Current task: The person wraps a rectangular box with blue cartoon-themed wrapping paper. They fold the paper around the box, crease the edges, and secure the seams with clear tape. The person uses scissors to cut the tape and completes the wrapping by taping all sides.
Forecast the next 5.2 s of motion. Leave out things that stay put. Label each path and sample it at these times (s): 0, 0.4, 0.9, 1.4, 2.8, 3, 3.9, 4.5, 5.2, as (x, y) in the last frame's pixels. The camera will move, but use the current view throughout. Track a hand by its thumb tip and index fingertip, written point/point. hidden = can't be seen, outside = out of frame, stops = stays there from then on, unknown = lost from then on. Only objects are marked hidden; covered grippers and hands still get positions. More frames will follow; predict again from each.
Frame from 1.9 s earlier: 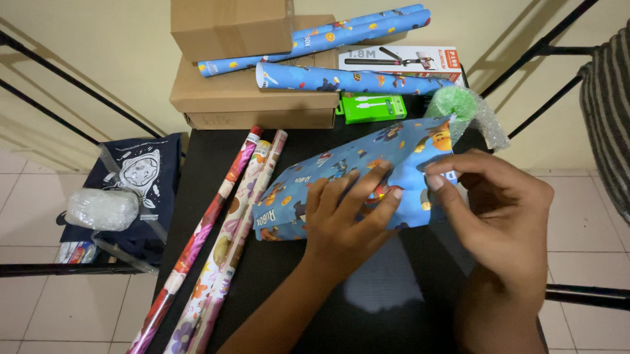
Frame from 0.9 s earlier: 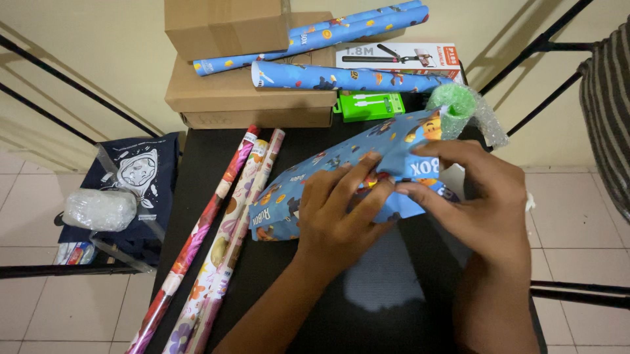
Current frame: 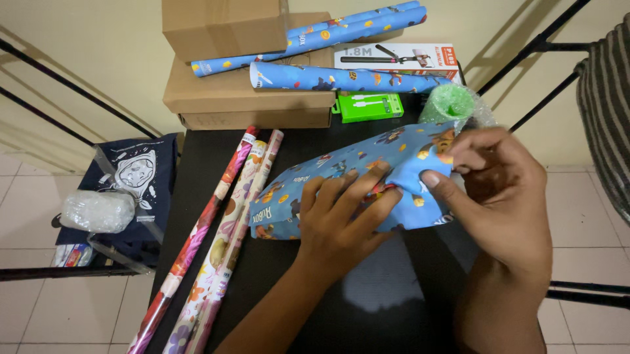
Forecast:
box wrapped in blue cartoon paper: (354, 179) (353, 181) (356, 186) (363, 188) (373, 191) (374, 191) (370, 184) (376, 182) (399, 200)
left hand: (398, 222)/(395, 192) (399, 225)/(394, 194) (398, 234)/(396, 204) (398, 229)/(405, 214) (401, 225)/(404, 209) (403, 228)/(408, 211) (399, 229)/(398, 198) (402, 230)/(398, 189) (363, 223)/(344, 183)
right hand: (431, 176)/(454, 150) (432, 182)/(433, 156) (419, 209)/(421, 169) (424, 210)/(426, 191) (423, 211)/(422, 193) (416, 212)/(423, 197) (424, 209)/(413, 185) (428, 224)/(413, 202) (490, 216)/(481, 169)

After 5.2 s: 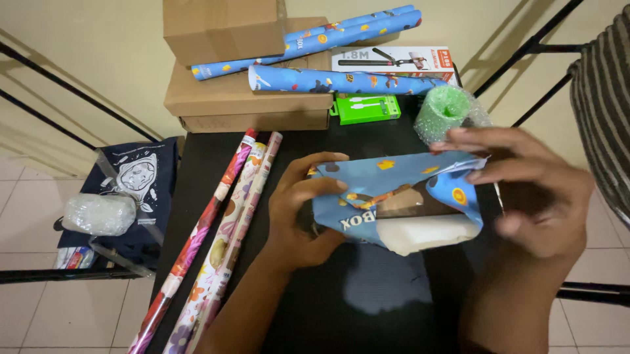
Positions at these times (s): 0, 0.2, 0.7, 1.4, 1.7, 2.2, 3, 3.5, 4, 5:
box wrapped in blue cartoon paper: (394, 199) (375, 195) (352, 202) (355, 230) (364, 241) (365, 234) (348, 194) (363, 194) (354, 182) (337, 179)
left hand: (360, 223)/(340, 183) (347, 219)/(329, 181) (317, 210)/(315, 188) (340, 248)/(326, 251) (338, 258)/(324, 259) (332, 260)/(345, 244) (313, 172)/(307, 186) (316, 184)/(305, 174) (320, 188)/(292, 189) (317, 188)/(302, 187)
right hand: (483, 213)/(473, 167) (425, 226)/(424, 194) (394, 223)/(404, 183) (403, 249)/(407, 225) (408, 278)/(418, 258) (398, 276)/(407, 259) (400, 166)/(399, 184) (429, 184)/(433, 201) (389, 181)/(418, 142) (372, 179)/(389, 194)

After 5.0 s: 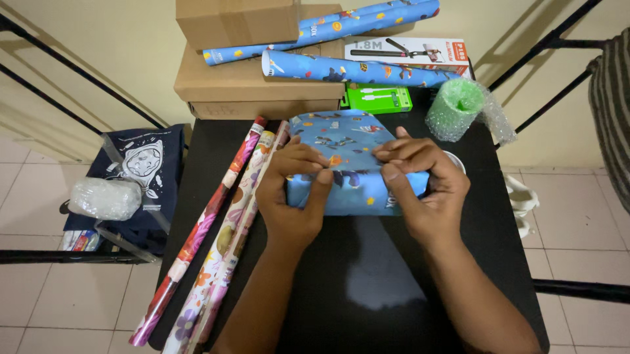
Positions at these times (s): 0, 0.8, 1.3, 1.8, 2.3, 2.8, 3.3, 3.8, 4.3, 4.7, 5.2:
box wrapped in blue cartoon paper: (349, 162) (334, 170) (334, 172) (331, 167) stops
roll of clear tape: (452, 164) (452, 164) (452, 164) (452, 164) (452, 164) (452, 164) (442, 162) (395, 178) (349, 193) stops
left hand: (328, 171)/(314, 169) (333, 215)/(311, 212) (323, 223)/(327, 215) (329, 239)/(324, 225) (325, 227)/(326, 221) (324, 228)/(321, 227) (325, 226)/(321, 226) (323, 225)/(323, 224) (325, 224)/(322, 211) (326, 220)/(324, 210) (331, 206)/(327, 195)
right hand: (384, 164)/(401, 179) (356, 208)/(356, 198) (344, 225)/(344, 216) (337, 230)/(339, 216) (338, 230)/(336, 219) (369, 201)/(367, 198) (432, 175)/(435, 171) (383, 197)/(389, 197) (340, 224)/(344, 204) (339, 225)/(344, 198) (339, 225)/(342, 199)

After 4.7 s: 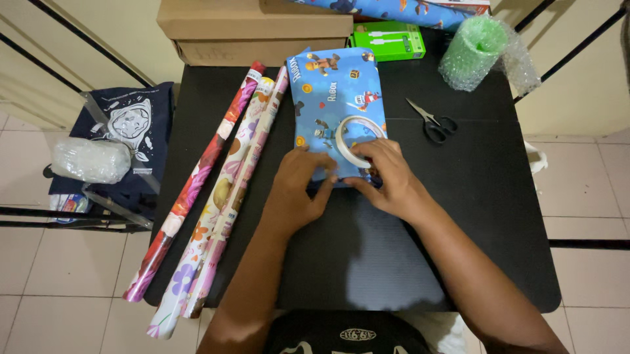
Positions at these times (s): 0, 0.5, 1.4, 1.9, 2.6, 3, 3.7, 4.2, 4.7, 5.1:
black-handled scissors: (431, 121) (431, 121) (431, 121) (431, 121) (429, 119) (431, 119) (366, 150) (339, 155) (335, 160) (355, 158)
left hand: (333, 176)/(331, 163) (340, 159)/(336, 146) (343, 178)/(333, 165) (335, 176)/(330, 156) (336, 177)/(327, 157) (336, 177)/(327, 158) (335, 178)/(325, 158) stops
right hand: (346, 182)/(353, 151) (347, 183)/(351, 152) (347, 182)/(348, 152) (347, 181)/(347, 151) (442, 128)/(447, 118) (434, 136)/(442, 127) (396, 165)/(378, 132) (362, 147)/(359, 144) (367, 149)/(356, 147) (379, 179)/(372, 129)

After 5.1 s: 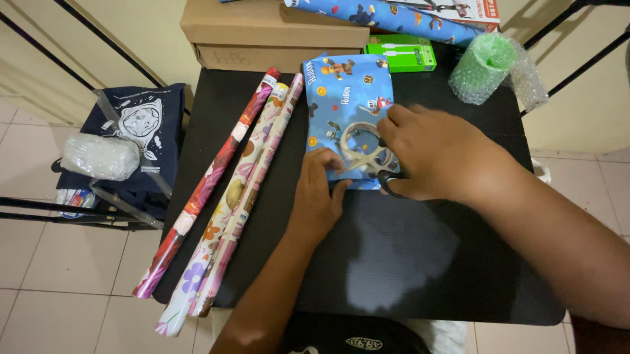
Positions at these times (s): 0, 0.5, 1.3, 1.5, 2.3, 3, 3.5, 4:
roll of clear tape: (365, 148) (365, 148) (365, 150) (367, 154) (431, 134) stops
black-handled scissors: (372, 161) (414, 127) (429, 140) stops
left hand: (348, 180)/(337, 160) (347, 180)/(335, 158) (349, 180)/(337, 156) (349, 181)/(337, 157) (348, 179)/(340, 160) (346, 178)/(347, 171) stops
right hand: (393, 183)/(387, 134) (419, 146)/(432, 135) (371, 185)/(371, 159) (374, 183)/(369, 169) (363, 176)/(366, 161) (364, 175)/(366, 168) (365, 184)/(365, 177) (365, 190)/(363, 178)

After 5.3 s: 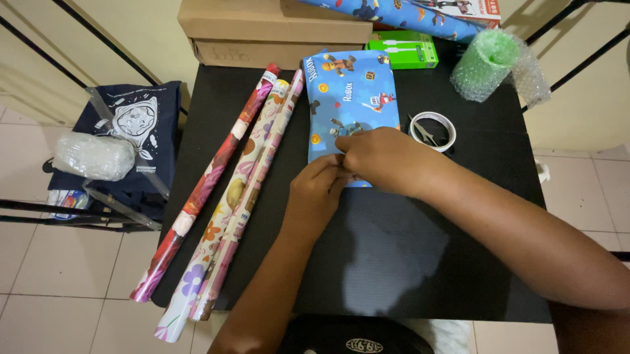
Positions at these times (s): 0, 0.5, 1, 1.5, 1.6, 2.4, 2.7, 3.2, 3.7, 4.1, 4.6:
box wrapped in blue cartoon paper: (351, 116) (353, 117) (353, 117) (353, 117) (353, 118) (354, 117) (353, 117) (357, 121) (358, 106) (389, 108) (428, 109)
left hand: (348, 175)/(344, 169) (346, 174)/(342, 172) (348, 176)/(347, 173) (350, 177)/(348, 174) (351, 177)/(349, 174) (349, 179)/(349, 171) (348, 181)/(349, 172) (328, 157)/(299, 126) (325, 172)/(304, 136) (355, 154)/(306, 96) (369, 140)/(326, 79)
right hand: (356, 170)/(353, 163) (361, 173)/(359, 171) (358, 179)/(357, 170) (361, 180)/(357, 154) (360, 179)/(358, 154) (369, 189)/(366, 182) (362, 183)/(360, 180) (395, 142)/(404, 130) (394, 140)/(409, 128) (424, 148)/(473, 107) (486, 161)/(535, 109)

